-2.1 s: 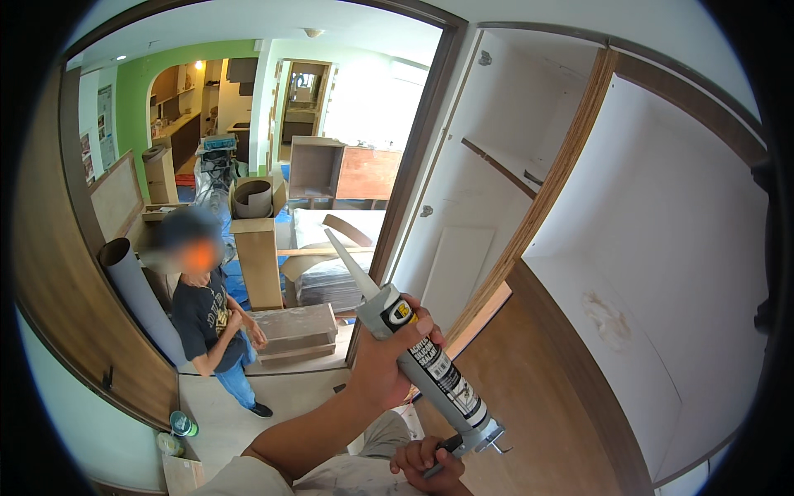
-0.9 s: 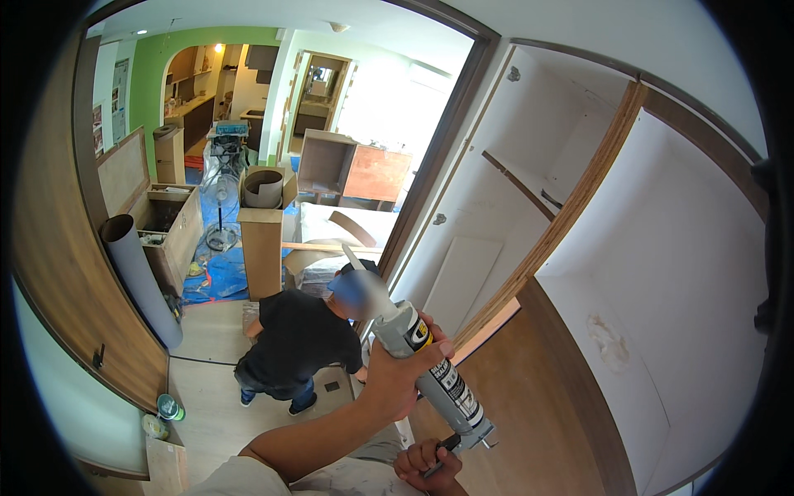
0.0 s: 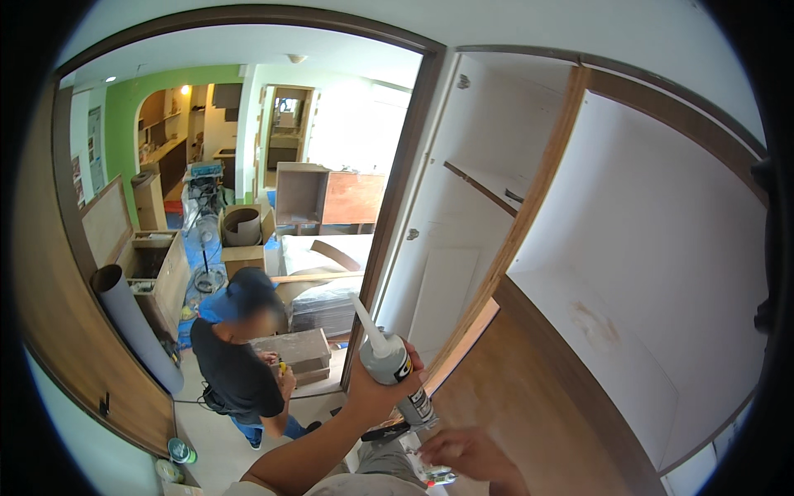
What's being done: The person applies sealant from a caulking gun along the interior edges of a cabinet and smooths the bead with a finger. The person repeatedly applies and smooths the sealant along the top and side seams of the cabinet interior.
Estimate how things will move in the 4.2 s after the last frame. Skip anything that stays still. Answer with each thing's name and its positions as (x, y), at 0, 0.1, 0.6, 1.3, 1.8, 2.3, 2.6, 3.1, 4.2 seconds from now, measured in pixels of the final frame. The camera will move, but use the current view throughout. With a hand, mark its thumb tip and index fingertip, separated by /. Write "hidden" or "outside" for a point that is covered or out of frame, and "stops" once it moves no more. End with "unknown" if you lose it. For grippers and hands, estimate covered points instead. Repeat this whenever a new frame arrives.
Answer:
caulking gun with sealant tube: (397, 378) (402, 381) (409, 406) (425, 412) (334, 397) (298, 414) (291, 415) (281, 400) hidden
left hand: (426, 377)/(409, 352) (434, 389)/(419, 365) (444, 421)/(432, 389) (450, 429)/(443, 410) (353, 398)/(344, 374) (310, 407)/(302, 386) (305, 410)/(295, 387) (297, 404)/(288, 388) (409, 361)/(397, 351)
right hand: (428, 458)/(422, 448) (445, 428)/(445, 409) (422, 389)/(426, 357) (448, 371)/(454, 353) (592, 319)/(592, 294) (599, 323)/(600, 301) (599, 324)/(601, 302) (601, 302)/(600, 283) (625, 130)/(622, 119)

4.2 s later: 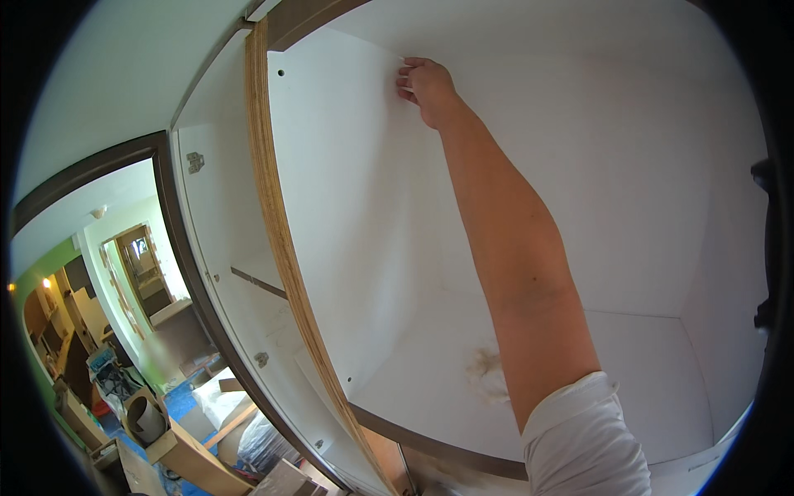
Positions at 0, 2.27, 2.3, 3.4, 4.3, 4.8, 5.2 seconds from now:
stained white rag: (488, 376) (488, 376) (488, 376) (488, 376) (488, 376) (506, 368) (504, 382)
left hand: outside outside/(336, 492) outside/(336, 492) outside/(345, 491) outside outside outside
right hand: (414, 73)/(404, 62) (412, 58)/(403, 55) (410, 58)/(401, 54) (419, 70)/(411, 69) (497, 293)/(492, 287) (535, 366)/(535, 360) (522, 474)/(516, 468)

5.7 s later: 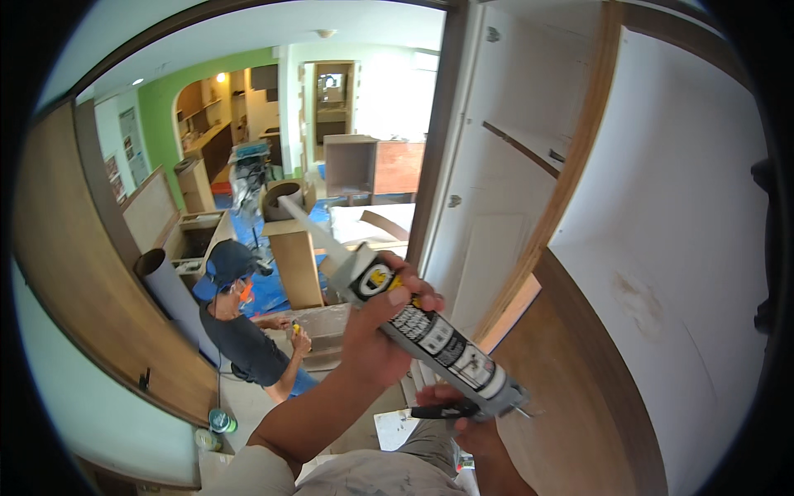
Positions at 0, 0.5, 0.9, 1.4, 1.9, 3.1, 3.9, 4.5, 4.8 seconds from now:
caulking gun with sealant tube: (424, 332) (446, 333) (419, 322) (431, 327) (428, 334) (400, 304) (367, 329) (380, 326) (388, 334)
left hand: (403, 296)/(396, 260) (423, 289)/(427, 272) (386, 279)/(384, 264) (397, 289)/(395, 269) (388, 288)/(390, 266) (327, 227)/(336, 228) (295, 243)/(304, 227) (284, 247)/(293, 236) (298, 272)/(322, 259)
right hand: (456, 426)/(440, 393) (478, 447)/(460, 438) (450, 436)/(448, 424) (465, 440)/(464, 432) (447, 438)/(439, 441) (447, 402)/(434, 405) (442, 403)/(435, 407) (437, 421)/(439, 401) (432, 432)/(446, 402)

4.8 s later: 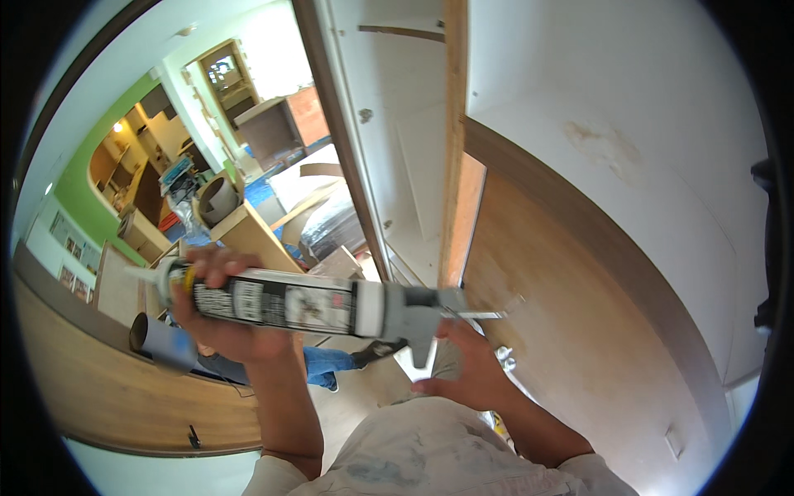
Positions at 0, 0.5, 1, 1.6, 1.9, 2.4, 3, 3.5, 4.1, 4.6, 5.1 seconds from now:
caulking gun with sealant tube: (295, 303) (344, 314) (360, 308) (383, 304) (390, 304) (395, 298) (412, 288) (368, 294) (384, 303) (383, 282) hidden
left hand: (172, 289)/(187, 262) (252, 290)/(267, 262) (296, 286)/(293, 266) (325, 286)/(317, 265) (339, 291)/(325, 266) (380, 302)/(350, 263) (400, 285)/(370, 248) (403, 301)/(384, 266) (420, 318)/(410, 296) (406, 284)/(394, 261) (381, 306)/(365, 286)
right hand: (417, 380)/(420, 339) (450, 405)/(446, 396) (463, 385)/(449, 393) (452, 363)/(460, 383) (455, 363)/(462, 382) (457, 363)/(463, 386) (462, 355)/(460, 378) (439, 301)/(435, 267) (338, 252)/(314, 221) (369, 158)/(352, 132) outside

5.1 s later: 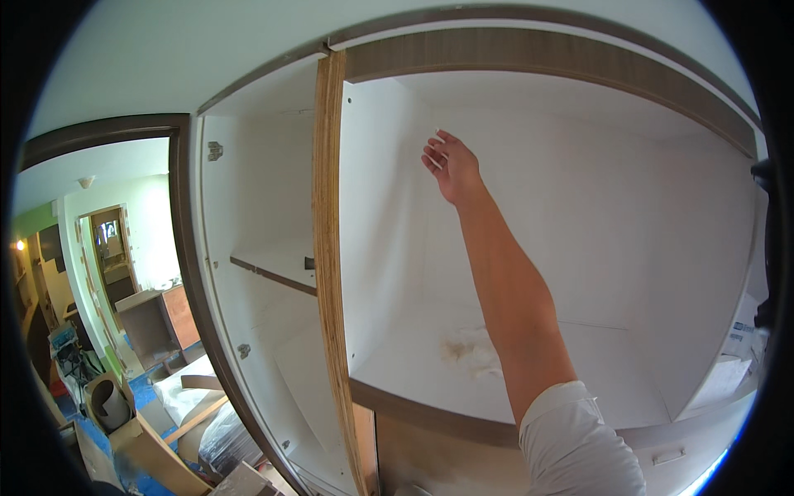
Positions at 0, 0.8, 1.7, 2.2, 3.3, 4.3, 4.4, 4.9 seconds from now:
right hand: (438, 145)/(436, 132) (436, 117)/(433, 107) (433, 115)/(432, 105) (427, 112)/(425, 99) (438, 115)/(434, 106) (448, 121)/(443, 109) (446, 120)/(442, 109) (429, 114)/(427, 104)

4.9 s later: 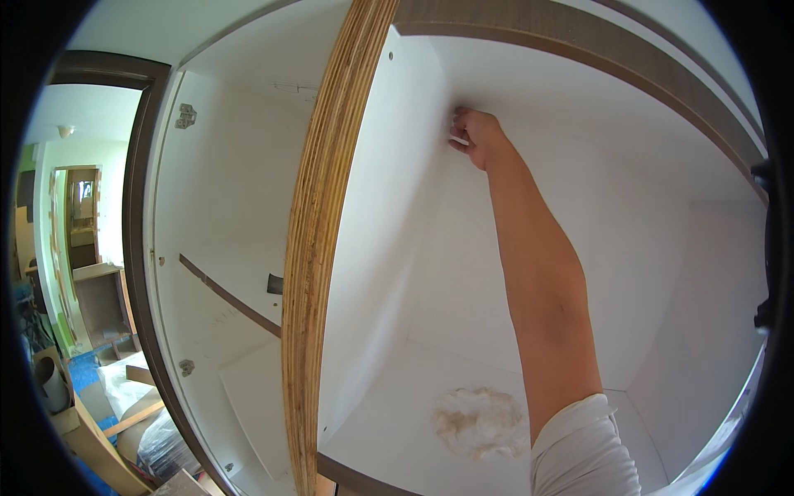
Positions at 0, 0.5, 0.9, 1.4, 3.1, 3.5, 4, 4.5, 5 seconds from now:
stained white rag: (480, 422) (480, 422) (480, 422) (462, 414) (501, 481) stops
right hand: (455, 123)/(452, 111) (435, 75)/(422, 65) (499, 356)/(492, 350) (479, 423)/(495, 412) unknown

